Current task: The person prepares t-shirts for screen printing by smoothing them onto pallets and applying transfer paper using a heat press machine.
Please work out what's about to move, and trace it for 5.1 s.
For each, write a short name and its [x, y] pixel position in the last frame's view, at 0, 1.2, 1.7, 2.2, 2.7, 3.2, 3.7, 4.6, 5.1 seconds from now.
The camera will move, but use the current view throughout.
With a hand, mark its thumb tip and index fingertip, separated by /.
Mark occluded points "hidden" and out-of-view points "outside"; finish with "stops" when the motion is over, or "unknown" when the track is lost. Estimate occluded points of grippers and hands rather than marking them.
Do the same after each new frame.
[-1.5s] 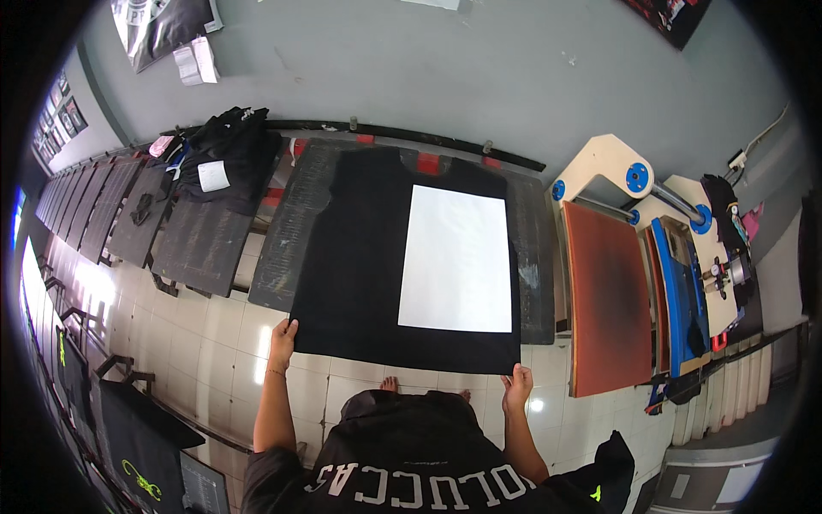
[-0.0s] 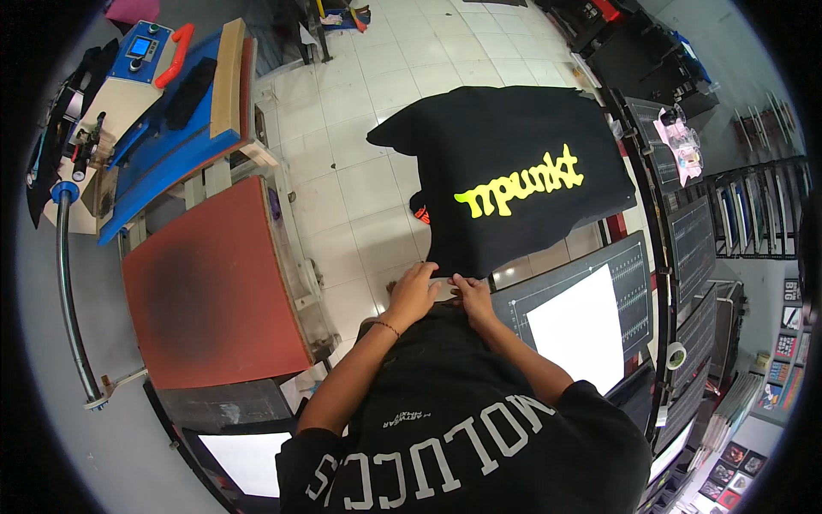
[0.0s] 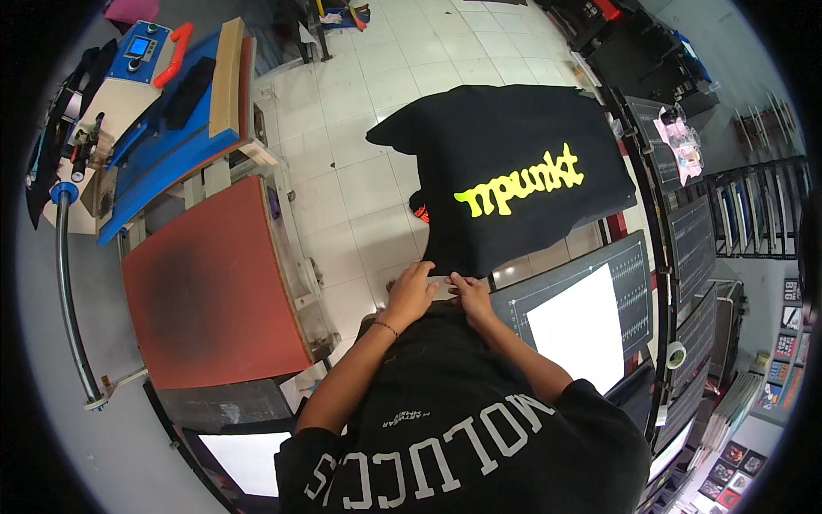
black shirt panel with neon lettering: [514, 176] [489, 174] [425, 209] [120, 283] [69, 405] [188, 338] [212, 317] [209, 305] [209, 305]
left hand: [433, 284]/[431, 265] [411, 228]/[410, 205] [366, 205]/[364, 189] unknown
right hand: [453, 274]/[449, 280] [441, 251]/[441, 247] [711, 311]/[691, 254] unknown

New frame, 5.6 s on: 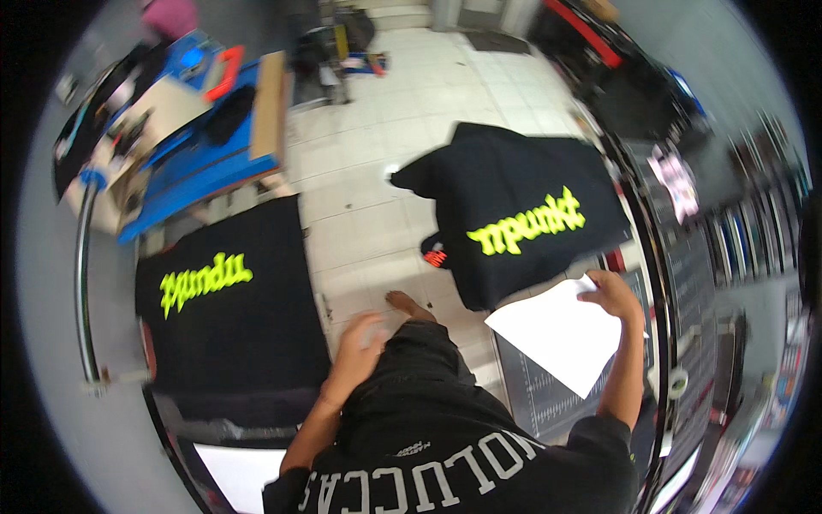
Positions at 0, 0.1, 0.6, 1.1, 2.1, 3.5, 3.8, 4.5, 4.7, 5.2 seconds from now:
white transfer paper sheet: [240, 475] [240, 475] [240, 475] [240, 475] [240, 475] [240, 475] [240, 475] [260, 494] [255, 476] [213, 427]
white transfer paper sheet: [561, 332] [508, 313] [230, 152] [184, 140] [188, 297] [194, 144] stops
blue and cream heat press head with red handle: [180, 128] [180, 128] [180, 128] [180, 128] [164, 131] [168, 284] [166, 281] [143, 302] stops
left hand: [383, 335]/[382, 319] [419, 337]/[407, 301] [311, 253]/[269, 248] [214, 228]/[218, 208] [225, 333]/[233, 337] [320, 439]/[315, 441] [334, 492]/[337, 491] [326, 502]/[323, 497] [320, 490]/[313, 493] [314, 464]/[298, 473]
right hand: [581, 299]/[587, 287] [550, 276]/[556, 259] [223, 69]/[211, 64] [143, 42]/[139, 43] [219, 114]/[222, 91] [203, 195]/[173, 175] [202, 192]/[178, 173] [310, 493]/[297, 493] [303, 484]/[299, 479] [171, 428]/[168, 421]

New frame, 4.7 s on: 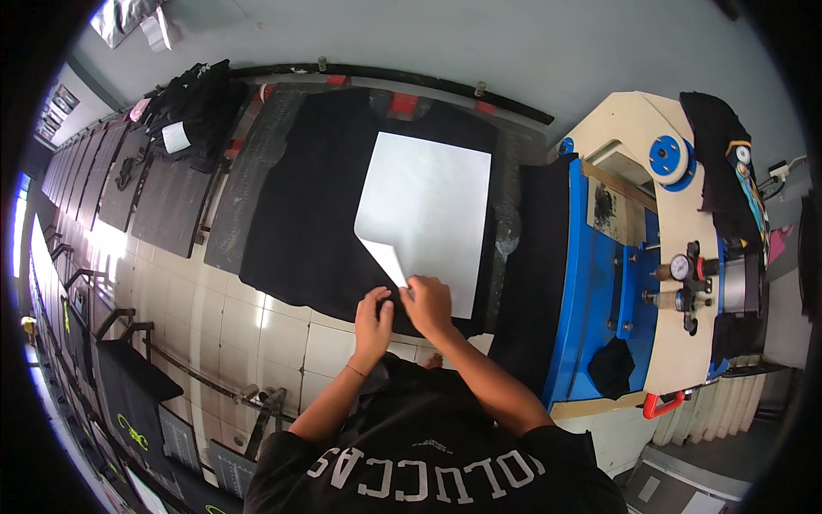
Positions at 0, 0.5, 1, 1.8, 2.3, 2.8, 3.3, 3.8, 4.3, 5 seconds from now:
white transfer paper sheet: [426, 218] [474, 178] [525, 53] [549, 497] outside outside hidden hidden hidden hidden
left hand: [390, 304]/[382, 286] [424, 315]/[413, 280] [455, 201]/[444, 170] [428, 255]/[431, 230] [432, 251]/[430, 223] [431, 275]/[428, 246] [435, 295]/[430, 262] [447, 199]/[437, 172] [504, 280]/[501, 247] [443, 296]/[420, 272]
right hand: [405, 289]/[414, 287] [517, 144]/[525, 146] [591, 27]/[599, 25] outside outside outside [673, 431]/[677, 423] [686, 388]/[676, 382] [684, 393]/[676, 383] [673, 377]/[666, 372]

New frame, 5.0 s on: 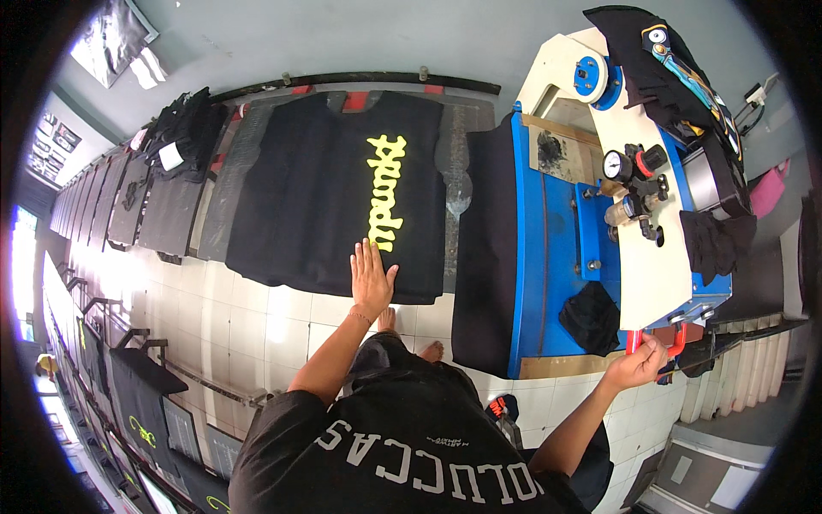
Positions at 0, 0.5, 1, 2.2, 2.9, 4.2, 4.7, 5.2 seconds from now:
black shirt panel with neon lettering: [488, 251] [488, 251] [488, 251] [488, 251] [488, 251] [543, 253] [565, 265] [571, 265]
white transfer paper sheet: [702, 313] [702, 313] [702, 313] [702, 313] [702, 313] [702, 313] [702, 313] [605, 258]
blue and cream heat press head with red handle: [629, 225] [629, 225] [629, 225] [638, 243] [655, 251] [728, 262] [745, 268] [729, 211]
left hand: [395, 266]/[372, 243] [354, 273]/[329, 256] [258, 257]/[238, 256] [259, 249]/[237, 252] [439, 331]/[436, 326] [454, 340]/[448, 340] [444, 334]/[451, 331] [453, 332]/[460, 328]
right hand: [654, 340]/[646, 336] [657, 336]/[651, 333] [661, 332]/[655, 330] [647, 338]/[640, 340] [644, 337]/[640, 341] [708, 316]/[703, 322] [709, 312]/[722, 314] [642, 336]/[643, 330]

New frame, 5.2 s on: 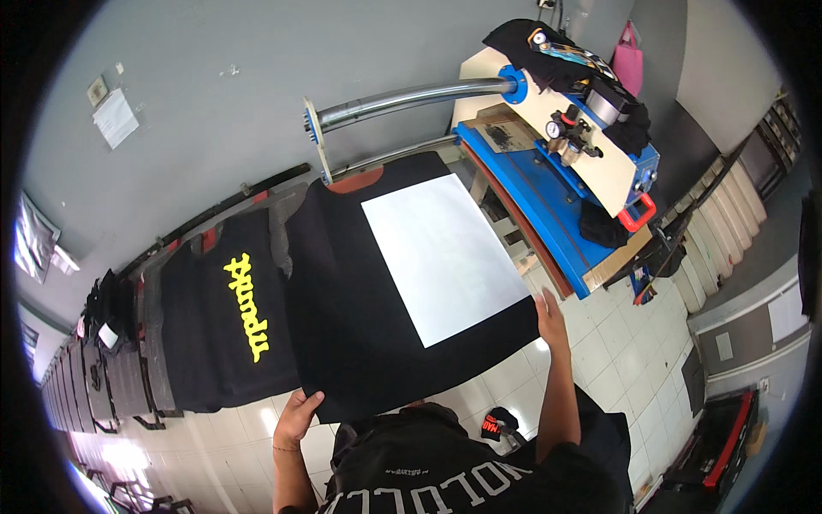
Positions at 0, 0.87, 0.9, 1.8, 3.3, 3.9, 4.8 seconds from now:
black shirt panel with neon lettering: [405, 285] [276, 345] [271, 338] [121, 278] [397, 423] stops
white transfer paper sheet: [443, 257] [285, 304] [262, 312] [105, 232] [258, 312] stops
black shirt panel with neon lettering: [604, 443] [604, 443] [604, 443] [604, 443] [604, 443] [583, 495] [620, 500]
left hand: [322, 394]/[330, 387] [123, 366]/[124, 345] [105, 357]/[108, 336] [73, 342]/[78, 333] [271, 415]/[274, 425] [454, 444]/[449, 439] [498, 496]/[519, 482]
right hand: [542, 297]/[545, 289] [607, 133]/[576, 102] [585, 98]/[551, 74] [203, 180]/[209, 173] [429, 410]/[427, 408] outside [528, 508]/[519, 500]

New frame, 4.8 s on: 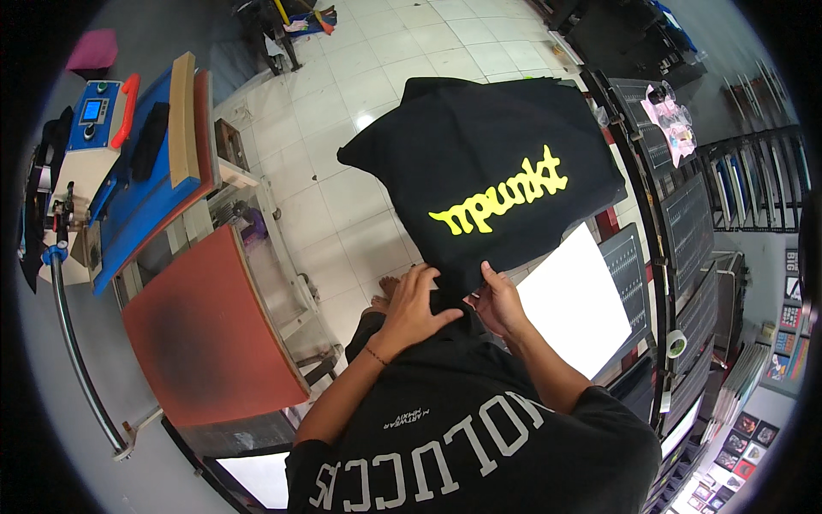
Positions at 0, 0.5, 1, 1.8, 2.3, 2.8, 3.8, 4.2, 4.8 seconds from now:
black shirt panel with neon lettering: [488, 180] [484, 182] [449, 203] [457, 193] [389, 257] [96, 397] [194, 381] [203, 361] [204, 345]
left hand: [450, 303]/[436, 273] [416, 290]/[408, 264] [383, 265]/[383, 254] [399, 296]/[399, 282] [345, 233]/[341, 218] unknown
right hand: [485, 261]/[469, 270] [446, 267]/[440, 276] [477, 241]/[456, 239] [427, 264]/[434, 245] [495, 315]/[523, 274] unknown

